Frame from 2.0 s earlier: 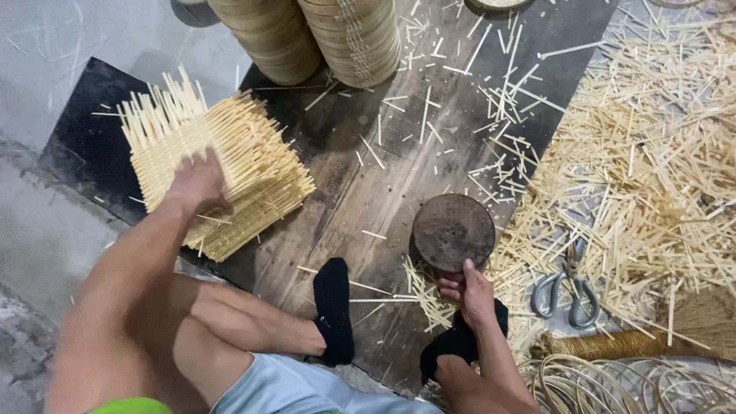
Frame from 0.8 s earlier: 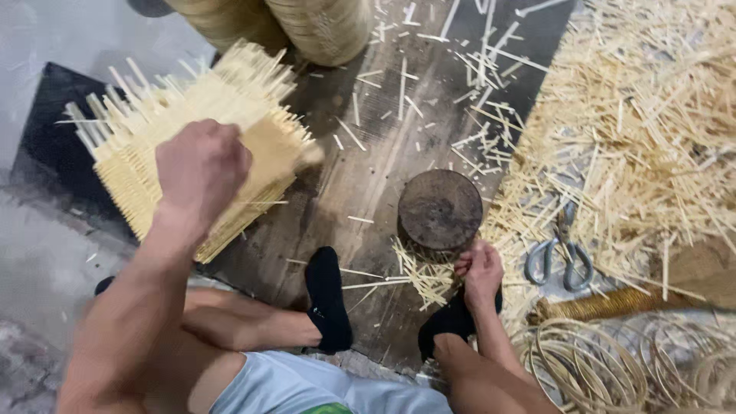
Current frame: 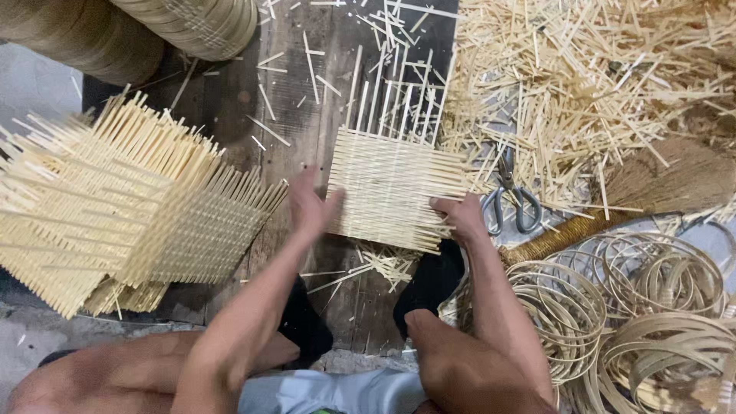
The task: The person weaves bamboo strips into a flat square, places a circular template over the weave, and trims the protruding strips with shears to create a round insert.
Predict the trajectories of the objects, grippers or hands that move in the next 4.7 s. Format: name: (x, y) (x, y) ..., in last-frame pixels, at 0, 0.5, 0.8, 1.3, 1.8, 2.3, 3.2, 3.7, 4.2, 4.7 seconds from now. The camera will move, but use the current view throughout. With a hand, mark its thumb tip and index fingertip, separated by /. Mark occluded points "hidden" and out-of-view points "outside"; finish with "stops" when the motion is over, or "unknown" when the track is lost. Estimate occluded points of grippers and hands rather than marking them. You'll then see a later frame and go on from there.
square woven bamboo mat: (391, 190) (387, 192) (387, 193) (393, 188) (404, 184) (414, 186) (398, 196) stops
wide bamboo hoop: hidden hidden hidden hidden outside outside (463, 352) (415, 228) (403, 244) (402, 225)
left hand: (338, 195)/(312, 175) (338, 194)/(336, 187) (340, 195)/(324, 160) (362, 216)/(398, 198) (376, 235)/(400, 198) (386, 224)/(392, 186) (440, 177)/(419, 259) (356, 152)/(370, 180) (392, 176)/(389, 193) (361, 157)/(355, 185)
right hand: (435, 202)/(435, 190) (428, 207)/(434, 196) (426, 204)/(432, 194) (428, 201)/(437, 186) (683, 296)/(703, 301) outside (418, 299)/(438, 273) (523, 181)/(498, 173) (462, 195)/(458, 226) (491, 182)/(467, 209)

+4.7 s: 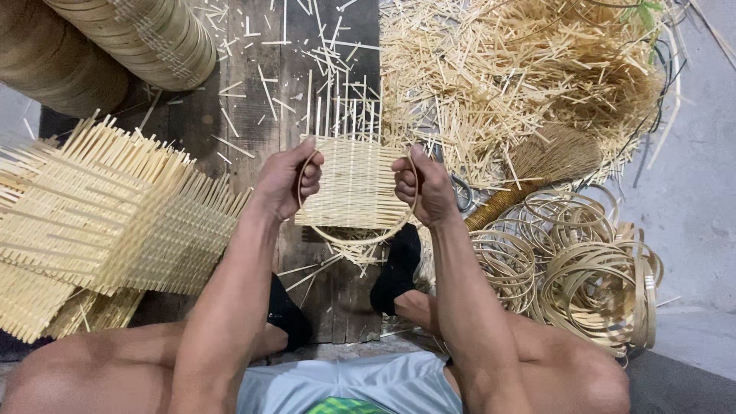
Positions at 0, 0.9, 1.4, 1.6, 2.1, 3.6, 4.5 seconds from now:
square woven bamboo mat: (354, 184) (354, 184) (354, 184) (354, 184) (354, 184) (342, 170) (344, 177)
wide bamboo hoop: (358, 193) (336, 187) (332, 193) (332, 194) (337, 198) (344, 195) (341, 193)
left hand: (316, 141)/(315, 163) (292, 162)/(289, 165) (294, 190)/(291, 183) (297, 192)/(292, 186) (299, 197)/(292, 191) (340, 163)/(338, 160) (334, 155)/(329, 160)
right hand: (416, 147)/(404, 172) (374, 186)/(377, 183) (369, 190)/(373, 185) (371, 189)/(375, 185) (375, 191)/(380, 187) (319, 236)/(321, 199) (365, 145)/(362, 148)

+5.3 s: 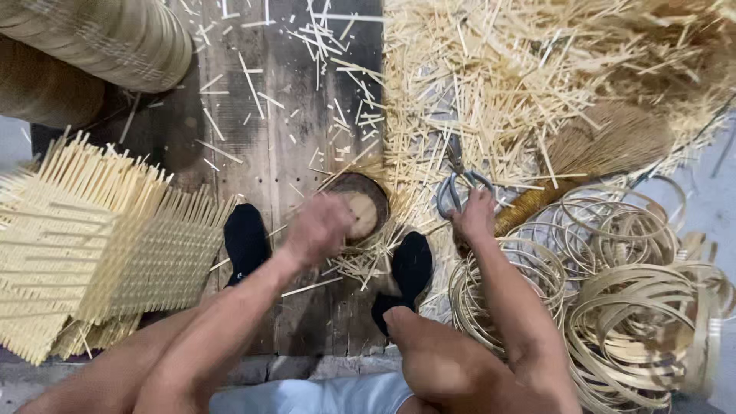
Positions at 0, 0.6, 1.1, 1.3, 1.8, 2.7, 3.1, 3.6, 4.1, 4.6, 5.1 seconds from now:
square woven bamboo mat: (351, 184) (331, 165) (326, 158) (327, 160) (341, 158) (343, 157) (344, 157) (353, 158) (350, 167) (337, 170) (334, 174)
round dark wooden mold: (354, 209) (336, 200) (330, 196) (331, 195) (343, 190) (347, 194) (346, 198) (339, 195) (341, 198) (337, 202) (338, 208)
wide bamboo hoop: (352, 207) (333, 198) (328, 193) (330, 192) (342, 189) (346, 193) (346, 196) (339, 194) (340, 198) (336, 200) (337, 206)
metal shears: (461, 182) (446, 195) (435, 231) (423, 230) (419, 212) (416, 204) (416, 197) (415, 198) (411, 197) (399, 193) (393, 190)
left hand: (356, 236)/(361, 227) (344, 191)/(349, 171) (341, 219)/(304, 175) (360, 228)/(338, 166) (374, 212)/(347, 164) (371, 218)/(343, 170) (354, 234)/(355, 176) (370, 221)/(342, 175) (356, 233)/(358, 182) (361, 232)/(354, 182) (345, 228)/(373, 196)
right hand: (451, 212)/(473, 189) (441, 224)/(446, 216) (438, 244)/(452, 228) (422, 247)/(443, 226) (416, 222)/(436, 206) (422, 217)/(438, 210) (424, 204)/(433, 197) (421, 203)/(431, 188) (421, 200)/(430, 188) (411, 202)/(426, 190) (401, 196)/(417, 180)

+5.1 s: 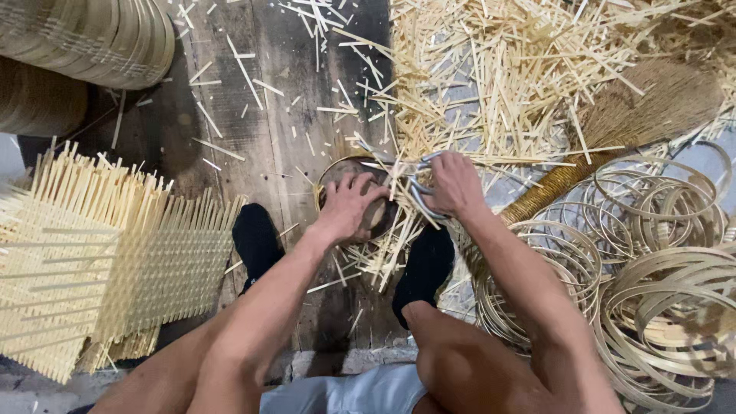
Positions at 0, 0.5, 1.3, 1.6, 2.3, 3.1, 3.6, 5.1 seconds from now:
round dark wooden mold: (357, 198) (355, 197) (352, 197) (354, 199) (352, 198) (354, 195) (362, 175) (379, 205)
metal shears: (414, 176) (412, 177) (422, 180) (411, 177) (411, 176) (459, 177) (483, 217) (493, 143)
left hand: (364, 219)/(394, 185) (375, 235)/(374, 180) (379, 211)/(349, 166) (380, 221)/(362, 171) (371, 220)/(360, 181) (372, 223)/(351, 167) (372, 198)/(317, 173) (375, 160)/(369, 158)
right hand: (423, 182)/(441, 164) (426, 188)/(445, 166) (437, 190)/(448, 174) (417, 191)/(441, 169) (429, 182)/(438, 170) (456, 192)/(470, 190) (475, 229)/(484, 225) (412, 183)/(418, 187)

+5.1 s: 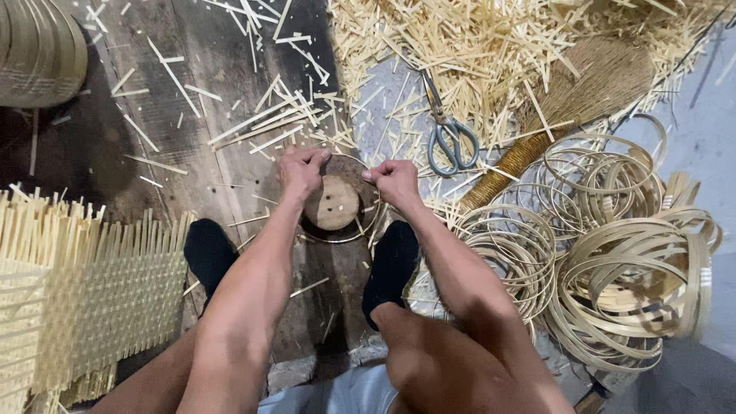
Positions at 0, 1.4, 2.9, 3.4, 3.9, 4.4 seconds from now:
square woven bamboo mat: (115, 293) (115, 293) (115, 293) (115, 293) (95, 276) (296, 204)
round dark wooden mold: (336, 199) (328, 194) (360, 197) (309, 181) (303, 178) hidden
left hand: (326, 153)/(320, 152) (310, 225)/(313, 221) (301, 170)/(310, 187) (146, 187)/(76, 179) (13, 263)/(2, 255) (268, 120)/(274, 117)
right hand: (366, 174)/(374, 177) (362, 208)/(362, 218) (384, 189)/(369, 180) (336, 196)/(331, 192) (341, 187)/(347, 182) (345, 203)/(342, 179)

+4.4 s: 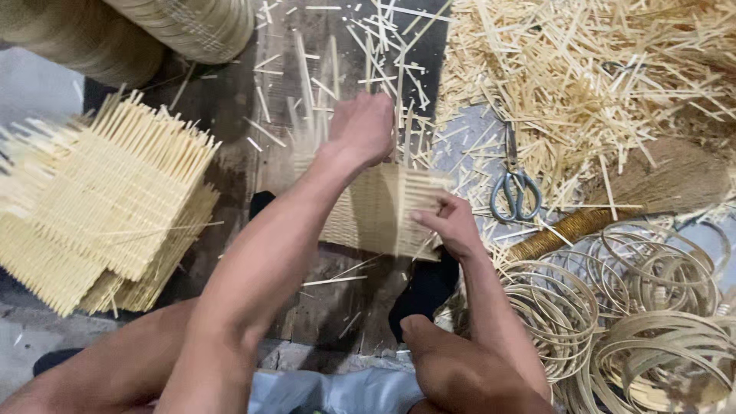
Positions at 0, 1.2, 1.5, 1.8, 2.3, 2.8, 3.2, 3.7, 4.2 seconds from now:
square woven bamboo mat: (368, 207) (377, 196) (377, 186) (377, 184) (398, 183) (422, 193) stops
wide bamboo hoop: hidden hidden hidden hidden hidden (597, 216) (479, 280) (449, 283) (437, 184)
left hand: (381, 127)/(384, 126) (333, 202)/(325, 198) (351, 222)/(384, 189) (361, 225)/(388, 195) (378, 233)/(402, 194) (478, 225)/(500, 198) (471, 206)/(461, 219) (415, 167)/(414, 217) (365, 147)/(383, 163)
right hand: (415, 217)/(415, 197) (411, 201)/(419, 186) (412, 198)/(426, 185) (415, 191)/(433, 174) (649, 250)/(665, 242) (617, 236)/(618, 228) (476, 231)/(483, 225) (423, 221)/(429, 215) (529, 170)/(502, 178)

